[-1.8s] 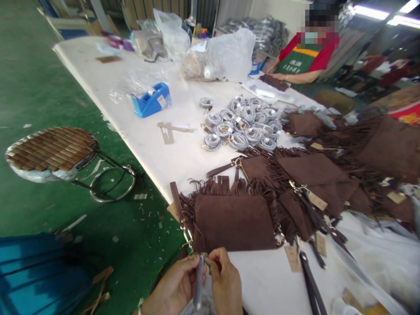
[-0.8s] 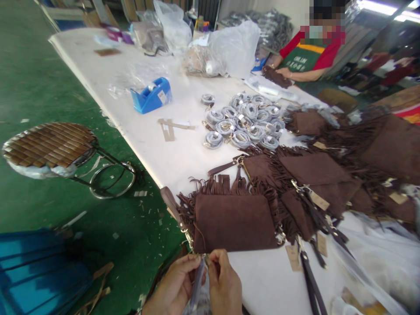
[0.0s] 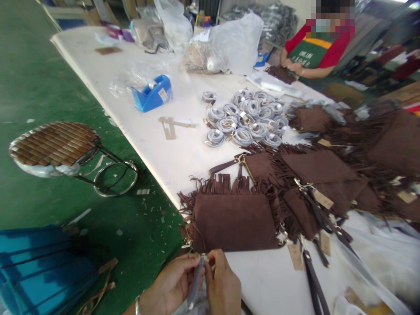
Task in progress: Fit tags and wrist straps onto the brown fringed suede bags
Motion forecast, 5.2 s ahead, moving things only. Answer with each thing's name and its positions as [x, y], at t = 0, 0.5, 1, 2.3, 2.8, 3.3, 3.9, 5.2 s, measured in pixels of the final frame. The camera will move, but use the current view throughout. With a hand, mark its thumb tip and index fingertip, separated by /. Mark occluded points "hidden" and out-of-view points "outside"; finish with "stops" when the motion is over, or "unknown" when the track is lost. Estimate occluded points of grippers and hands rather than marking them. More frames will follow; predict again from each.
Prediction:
brown fringed suede bag: [234, 221] [234, 221] [234, 221] [234, 221] [234, 221] [236, 222] [236, 222] [242, 225]
short clear zipper-pull sleeve: [196, 282] [196, 281] [197, 282] [200, 271] [201, 275] [201, 280] [204, 292] [208, 277]
left hand: [202, 259]/[201, 259] [201, 260]/[199, 259] [202, 264]/[195, 259] [203, 260]/[194, 254] [203, 259]/[196, 251] [201, 263]/[194, 253] [201, 245]/[194, 239] [210, 237]/[205, 243]
right hand: [207, 259]/[208, 262] [206, 268]/[204, 268] [204, 271]/[203, 267] [202, 264]/[205, 268] [204, 266]/[205, 267] [199, 300]/[200, 295] outside/[204, 310] [216, 302]/[213, 313]

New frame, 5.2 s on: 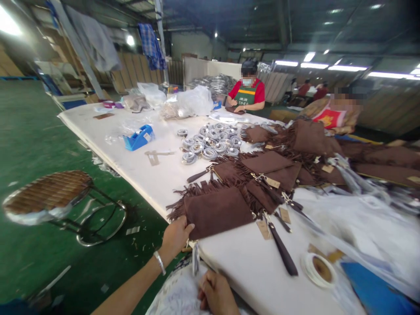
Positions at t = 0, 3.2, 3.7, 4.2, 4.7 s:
brown fringed suede bag: [217, 212] [234, 192] stops
long clear plastic sleeve: hidden [404, 258] [357, 287] [287, 256] [226, 248]
left hand: [193, 225]/[188, 229] [273, 238]/[276, 236] [326, 286]/[347, 256] [275, 257]/[275, 263] [211, 249]/[203, 256]
right hand: [205, 278]/[203, 290] outside [382, 295]/[378, 301] [305, 259]/[301, 263] [248, 237]/[255, 250]

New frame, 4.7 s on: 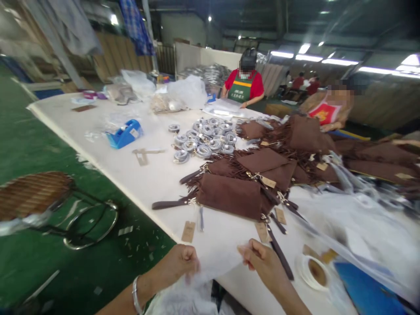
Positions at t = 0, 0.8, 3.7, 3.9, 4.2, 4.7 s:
long clear plastic sleeve: [219, 260] [144, 265] [151, 226] [150, 237] [146, 241] [145, 240]
dark brown wrist strap: [169, 205] [169, 205] [185, 212] [165, 244] [159, 255] [155, 244]
left hand: [202, 264]/[194, 270] [127, 280]/[120, 303] unknown
right hand: [241, 246]/[249, 260] [171, 228]/[177, 238] [154, 228]/[162, 228] [165, 220]/[166, 220] [172, 244]/[171, 232] [159, 231]/[168, 222]

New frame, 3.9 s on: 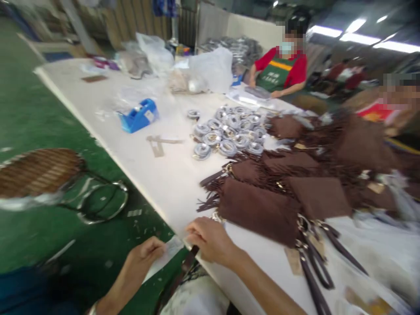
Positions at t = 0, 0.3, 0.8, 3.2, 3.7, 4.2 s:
long clear plastic sleeve: [164, 256] [159, 259] [157, 260] hidden [190, 274] [190, 295]
dark brown wrist strap: [182, 271] [173, 281] [171, 272] hidden [199, 255] [192, 287]
right hand: [184, 241]/[184, 239] [190, 272]/[189, 254] [178, 260]/[186, 242] unknown

